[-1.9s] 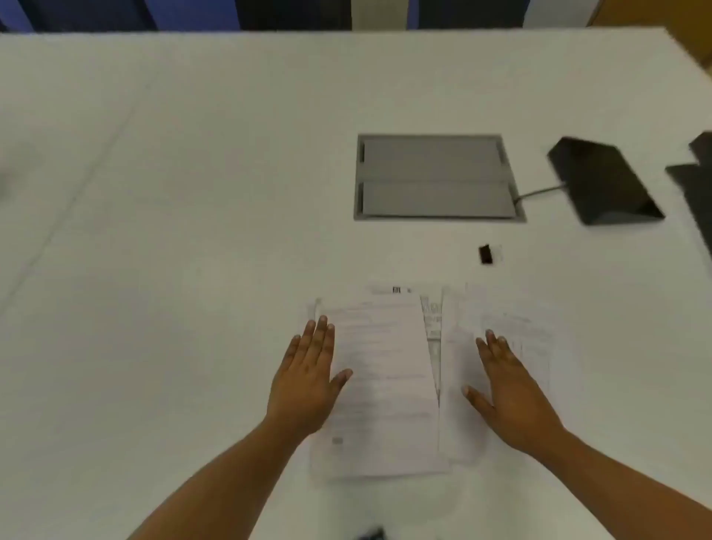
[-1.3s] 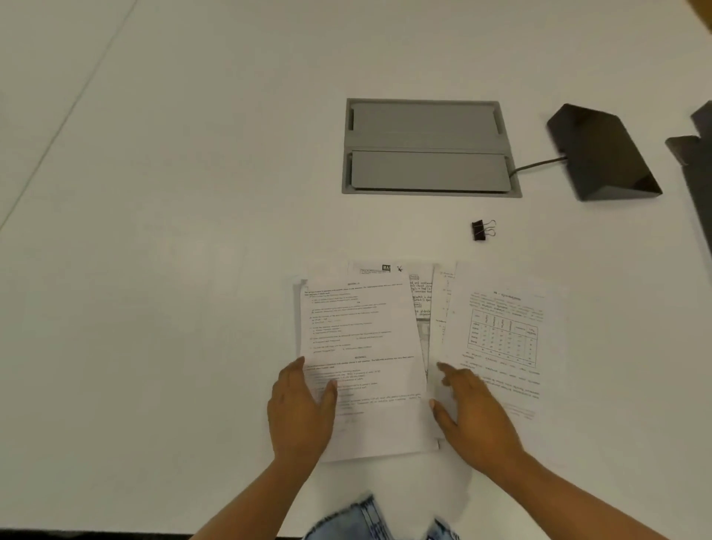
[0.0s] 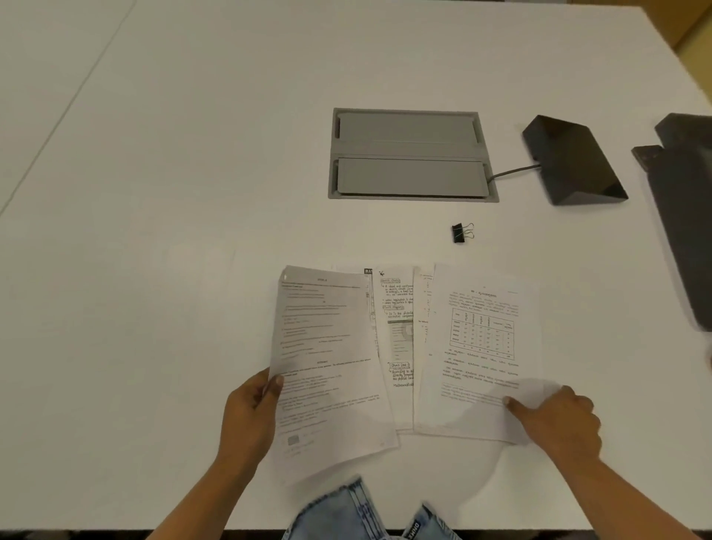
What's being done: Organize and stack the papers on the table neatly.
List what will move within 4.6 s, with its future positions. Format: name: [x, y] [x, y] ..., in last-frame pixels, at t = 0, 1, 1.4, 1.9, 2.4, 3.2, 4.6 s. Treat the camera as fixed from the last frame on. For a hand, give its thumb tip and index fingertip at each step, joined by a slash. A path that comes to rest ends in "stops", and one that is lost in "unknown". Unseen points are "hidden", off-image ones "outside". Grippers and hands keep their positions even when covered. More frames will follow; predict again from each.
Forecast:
printed question sheet: [328, 370] [338, 356] [331, 358] [339, 354] [318, 419] hidden hidden
printed sheets with small table: [481, 352] [490, 355] [494, 361] [502, 354] [424, 382] [368, 377] [313, 351]
printed text sheets: hidden hidden hidden hidden [502, 331] [471, 354] [515, 312]
left hand: [279, 375]/[292, 367] [287, 363]/[298, 353] [280, 364]/[291, 352] [285, 359]/[296, 349] [329, 360]/[348, 350] [285, 360]/[300, 351] [273, 343]/[284, 333]
right hand: [502, 399]/[559, 403] [492, 399]/[516, 400] [543, 402]/[539, 411] [548, 398]/[544, 393] [467, 387]/[459, 376] [481, 396]/[538, 404] [569, 380]/[551, 364]

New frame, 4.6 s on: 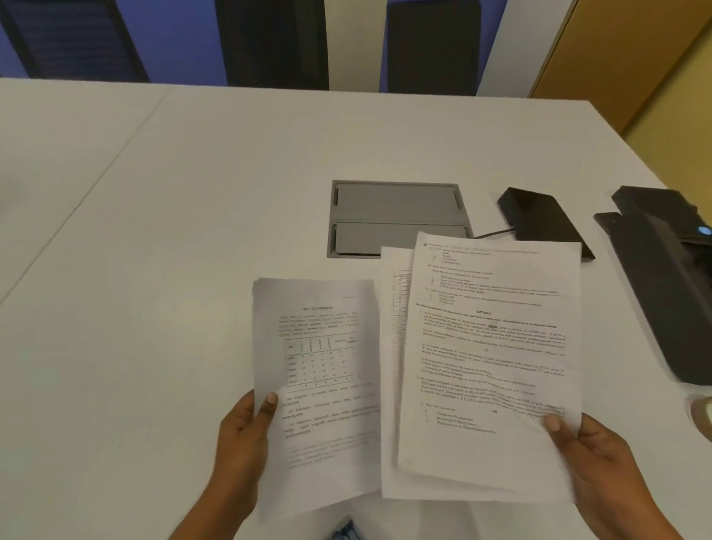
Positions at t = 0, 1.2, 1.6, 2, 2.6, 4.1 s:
printed text sheets: [492, 362] [452, 415] [477, 426] [481, 429] [485, 430] [479, 425]
sheets with handwritten table: [298, 380] [298, 380] [290, 418] [304, 417] [321, 406] [308, 417]
left hand: [275, 392]/[285, 383] [321, 419]/[294, 416] [323, 452]/[283, 436] [307, 441]/[299, 433] [327, 427]/[314, 409] [293, 403]/[293, 403]
right hand: [540, 423]/[527, 410] [503, 436]/[492, 418] [518, 452]/[506, 448] [520, 451]/[516, 446] [526, 463]/[522, 450] [520, 452]/[517, 434]

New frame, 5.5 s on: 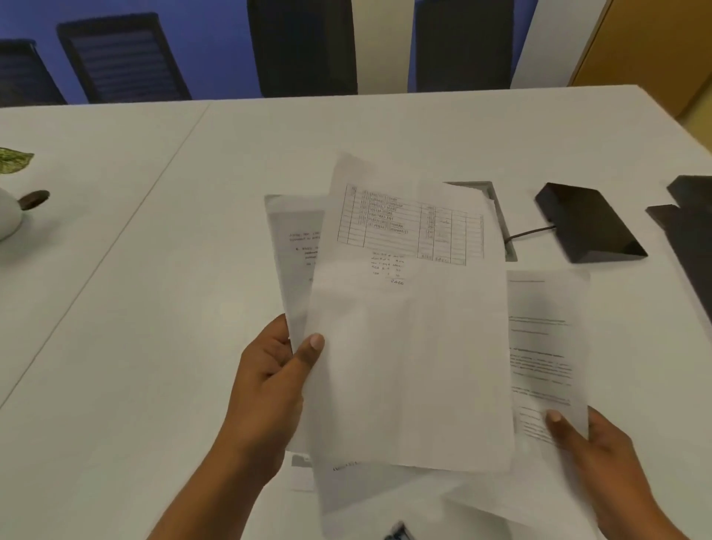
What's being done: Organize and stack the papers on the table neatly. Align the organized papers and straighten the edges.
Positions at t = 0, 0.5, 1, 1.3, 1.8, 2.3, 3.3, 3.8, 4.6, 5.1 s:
sheets with handwritten table: [406, 323] [447, 368] [455, 377] [460, 353] [456, 364] [461, 390] [461, 364] [475, 329] [460, 382] [528, 425]
left hand: [318, 333]/[330, 316] [355, 368]/[363, 351] [378, 358]/[366, 322] [411, 359]/[407, 337] [427, 362]/[414, 334] [374, 348]/[408, 339] [394, 308]/[387, 300] [422, 351]/[418, 331] [412, 377]/[412, 368] [341, 413]/[290, 400]
right hand: [548, 412]/[540, 401] [515, 410]/[496, 408] [554, 355]/[510, 367] [496, 383]/[490, 353] [483, 380]/[492, 344] [560, 348]/[504, 354] [515, 364]/[507, 359] [510, 346]/[512, 329] [485, 396]/[487, 392] [555, 448]/[552, 448]

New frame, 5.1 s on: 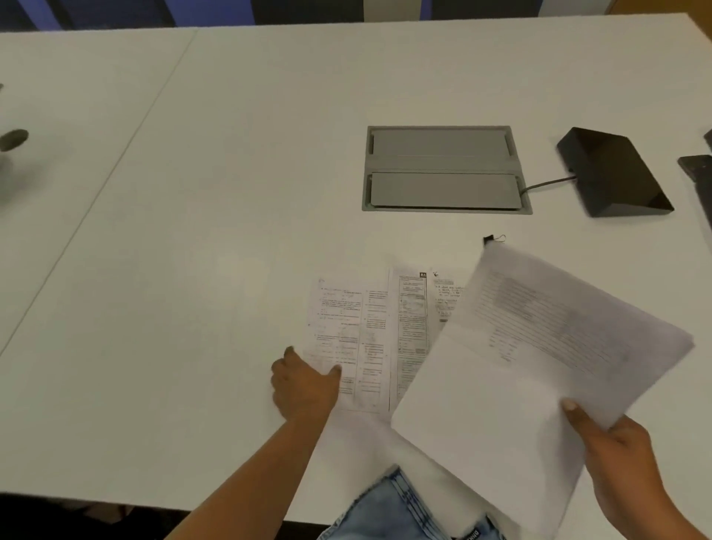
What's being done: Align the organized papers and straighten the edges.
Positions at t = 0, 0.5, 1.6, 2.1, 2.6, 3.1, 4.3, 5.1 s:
sheets with handwritten table: [534, 379] [553, 386] [548, 385] [544, 380] [526, 374] [538, 353] hidden hidden
two-column printed sheets: [348, 351] [341, 356] [348, 344] [354, 366] [308, 378] [333, 312] [455, 362] [422, 357]
left hand: [342, 364]/[290, 350] [330, 369]/[316, 369] [369, 369]/[337, 357] [348, 366]/[333, 378] [249, 342]/[262, 342] [236, 299]/[251, 288] [385, 344]/[386, 324] [374, 300]/[384, 289]
right hand: [561, 401]/[558, 401] [583, 417]/[584, 416] [598, 433]/[605, 433] [575, 411]/[576, 420] [571, 388]/[568, 385] [570, 369]/[565, 360] [482, 340]/[471, 327] [477, 318]/[470, 301]

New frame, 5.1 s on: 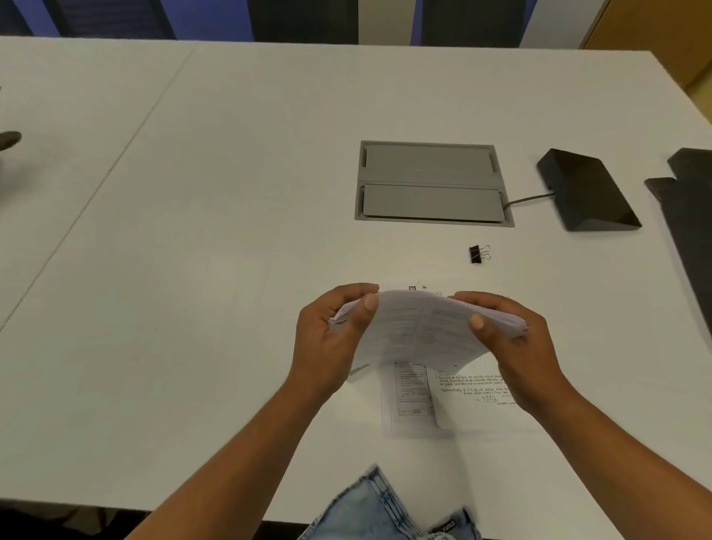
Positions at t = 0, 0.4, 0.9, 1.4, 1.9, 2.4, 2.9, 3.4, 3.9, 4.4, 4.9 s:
two-column printed sheets: [417, 331] [421, 331] [414, 320] [371, 346] [277, 354] [285, 349] [280, 349] [285, 357] [285, 352] [314, 339] [313, 302]
handwritten notes with picture: [473, 387] [473, 387] [473, 387] [473, 387] [470, 350] [479, 348] [446, 356] [447, 356] [495, 331] [485, 315] [406, 335]
left hand: [370, 295]/[379, 288] [374, 326]/[374, 315] [369, 325]/[369, 319] [328, 358]/[332, 350] [245, 380]/[249, 369] [255, 374]/[258, 362] [252, 366]/[253, 355] [256, 375]/[257, 366] [254, 366]/[257, 360] [309, 347]/[311, 339] [319, 323]/[358, 333]
right hand: [463, 314]/[457, 300] [455, 334]/[461, 309] [448, 344]/[444, 336] [447, 342]/[431, 339] [490, 378]/[543, 372] [496, 366]/[510, 368] [475, 384]/[490, 382] [483, 385]/[487, 381] [514, 371]/[525, 361] [513, 364]/[505, 343] [448, 364]/[445, 341]

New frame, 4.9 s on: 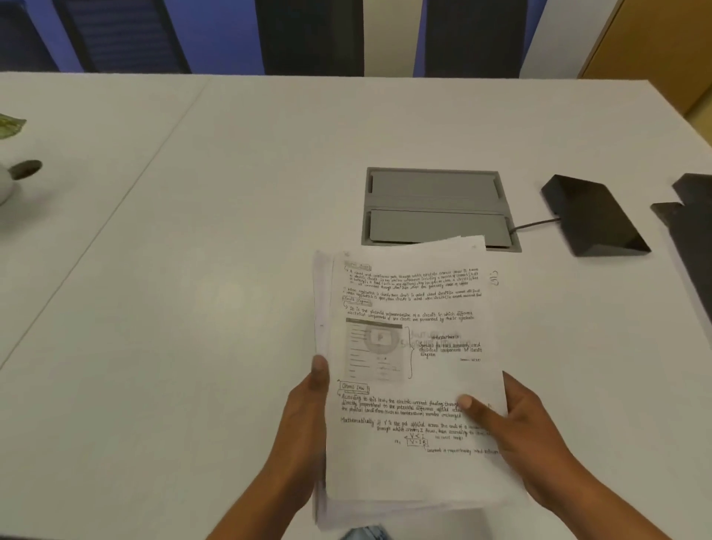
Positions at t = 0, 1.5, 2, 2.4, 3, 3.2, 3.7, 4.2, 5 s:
handwritten notes with picture: [417, 373] [266, 397] [284, 390] [306, 384] [332, 464] hidden hidden hidden hidden
sheets with bordered timetable: hidden [448, 384] [484, 387] [507, 366] [431, 379] [423, 382] [435, 369] [440, 350] [446, 355]
left hand: [328, 357]/[368, 366] [229, 426]/[235, 411] [248, 406]/[251, 392] [265, 401]/[269, 392] [332, 388]/[346, 384] [350, 385]/[361, 380] [377, 391]/[380, 365] [412, 340]/[395, 309] [406, 350]/[404, 329]
right hand: [460, 399]/[456, 375] [461, 427]/[490, 426] [531, 420]/[540, 420] [556, 417]/[549, 411] [498, 415]/[491, 399] [475, 424]/[471, 399] [472, 390]/[467, 364] [472, 348]/[482, 318] [475, 358]/[485, 329]

